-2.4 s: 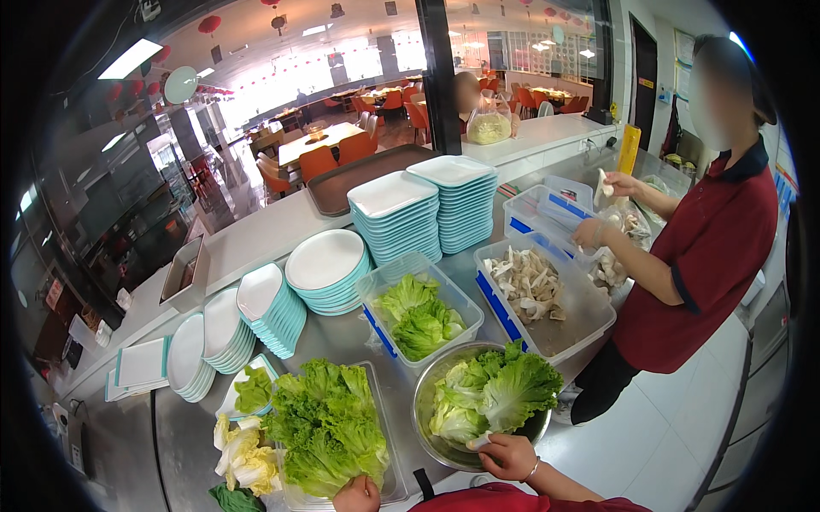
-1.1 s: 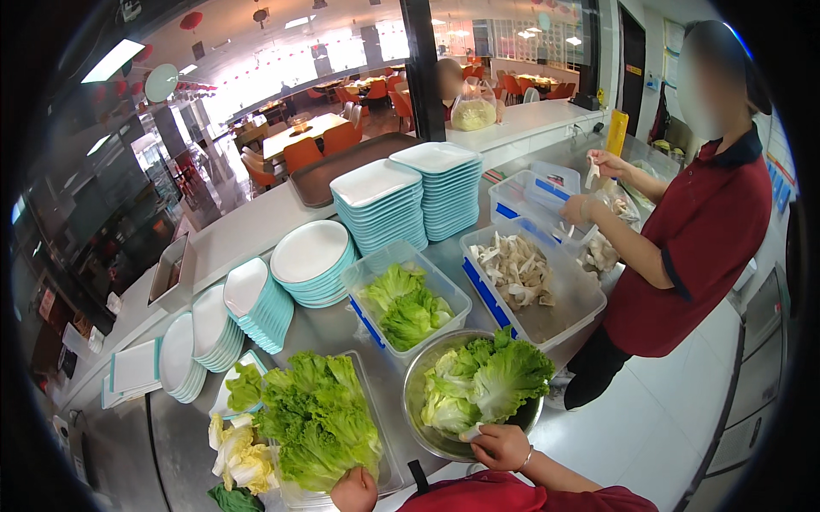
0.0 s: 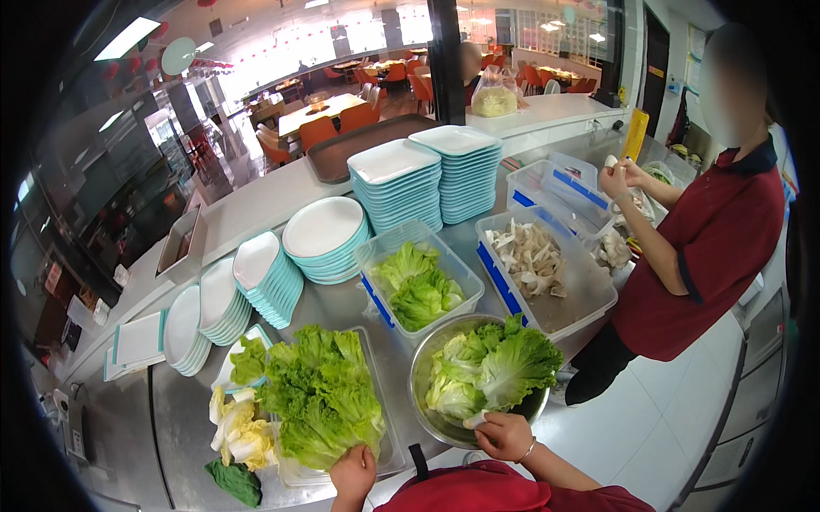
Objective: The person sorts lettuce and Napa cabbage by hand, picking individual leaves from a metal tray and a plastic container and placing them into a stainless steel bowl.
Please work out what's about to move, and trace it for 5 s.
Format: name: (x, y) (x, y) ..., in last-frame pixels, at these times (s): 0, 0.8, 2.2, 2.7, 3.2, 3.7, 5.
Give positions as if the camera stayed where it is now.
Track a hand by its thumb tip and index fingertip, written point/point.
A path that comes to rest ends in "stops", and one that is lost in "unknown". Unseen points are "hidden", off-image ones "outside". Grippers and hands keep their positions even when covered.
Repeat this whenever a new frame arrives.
left hand: (367, 451)/(365, 450) (375, 453)/(372, 450) (375, 453)/(371, 451) (363, 449)/(361, 445) (382, 420)/(363, 395) (383, 424)/(370, 406) (297, 404)/(281, 407)

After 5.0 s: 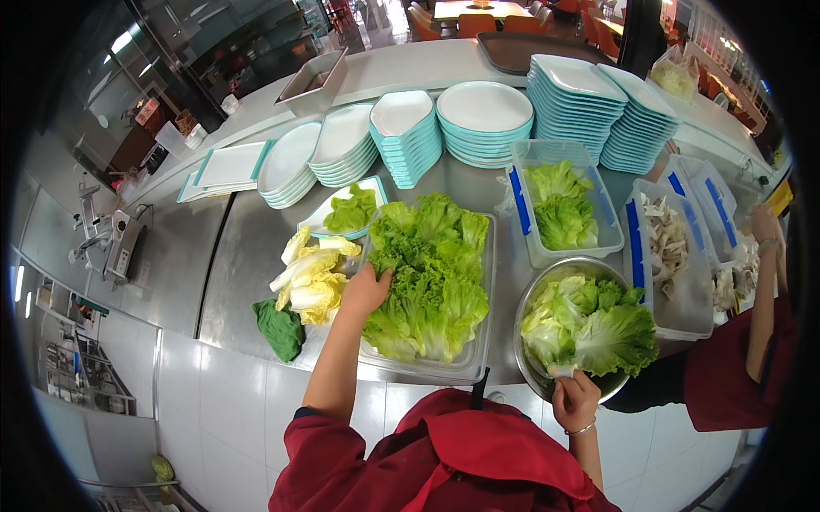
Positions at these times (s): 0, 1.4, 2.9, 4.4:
left hand: (389, 272)/(369, 269) (440, 219)/(440, 195) (533, 348)/(542, 332) (431, 314)/(424, 291)

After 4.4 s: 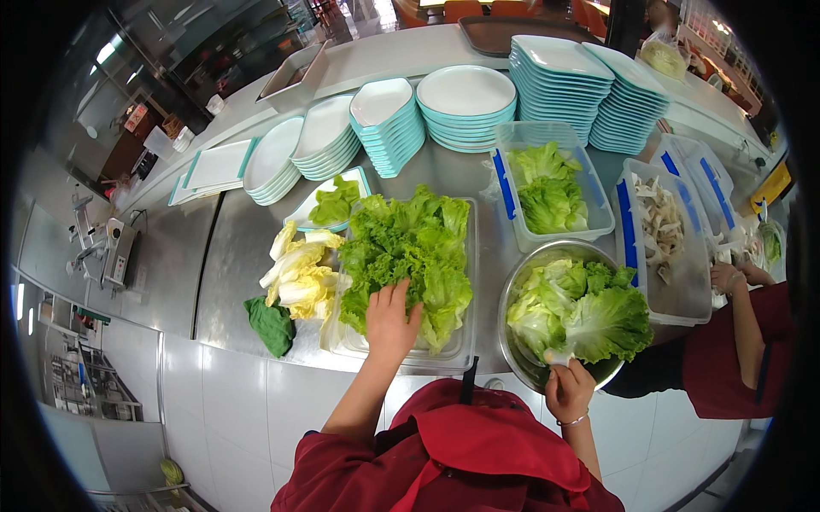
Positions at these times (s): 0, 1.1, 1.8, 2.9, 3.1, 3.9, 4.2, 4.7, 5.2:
left hand: (415, 304)/(406, 281) (429, 294)/(422, 283) (423, 293)/(419, 282) (449, 262)/(443, 252) (451, 253)/(447, 239) (435, 198)/(437, 178) (392, 184)/(385, 164) (330, 237)/(321, 220) (351, 334)/(350, 332)

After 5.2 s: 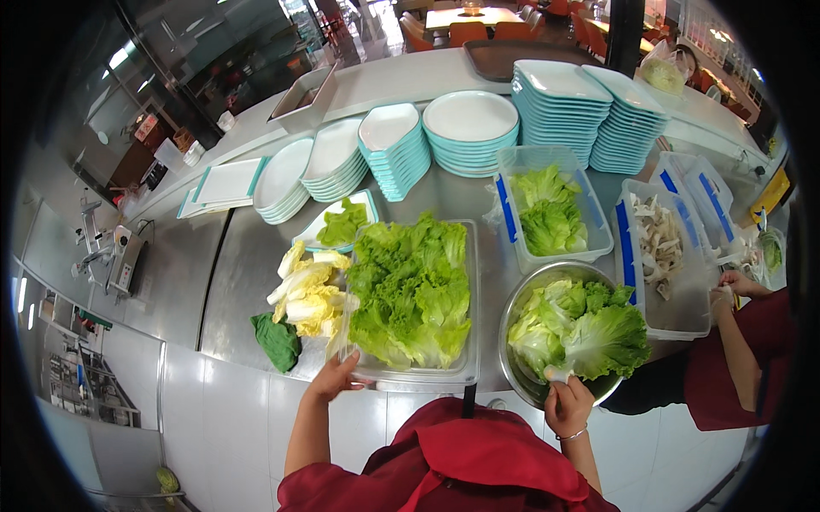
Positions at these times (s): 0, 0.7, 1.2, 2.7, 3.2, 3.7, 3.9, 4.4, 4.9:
clear plastic tub heaped with lettuce: (410, 296) (404, 281) (432, 234) (401, 65) stops
small white lettuce stem piece: (557, 374) (548, 377) (549, 376) (574, 366) (589, 366) (600, 349) (604, 362) (607, 356) (600, 351)
left hand: (356, 352)/(354, 350) (358, 364)/(354, 349) (350, 316)/(353, 297) (345, 71)/(362, 68) (486, 301)/(492, 278) stops
right hand: (553, 391)/(555, 384) (546, 393)/(547, 388) (544, 390)/(547, 387) (562, 380)/(566, 372) (566, 377)/(573, 372) (569, 373)/(583, 362) (577, 379)/(588, 368) (585, 376)/(592, 366) (578, 374)/(585, 365)

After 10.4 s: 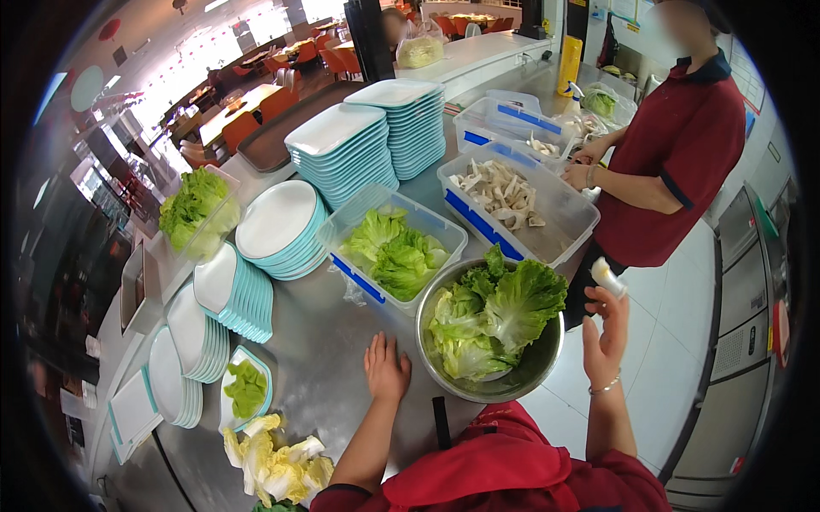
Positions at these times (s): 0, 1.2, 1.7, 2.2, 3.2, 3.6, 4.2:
stainless steel bowl of lettuce: (489, 329) (489, 327) (490, 329) (495, 360) (494, 325) stops
blue-latched plastic box of lettuce: (392, 248) (392, 248) (394, 248) (377, 278) (350, 357) (350, 359) (356, 355)
left hand: (403, 356)/(393, 339) (402, 354)/(393, 334) (406, 313)/(400, 296) (364, 348)/(355, 342) (358, 389)/(339, 358) (341, 386)/(336, 375) (353, 323)/(338, 302)
right hand: (590, 321)/(603, 293) (548, 330)/(544, 316) (548, 328)/(543, 316) (554, 343)/(550, 324) (557, 319)/(553, 304) stops

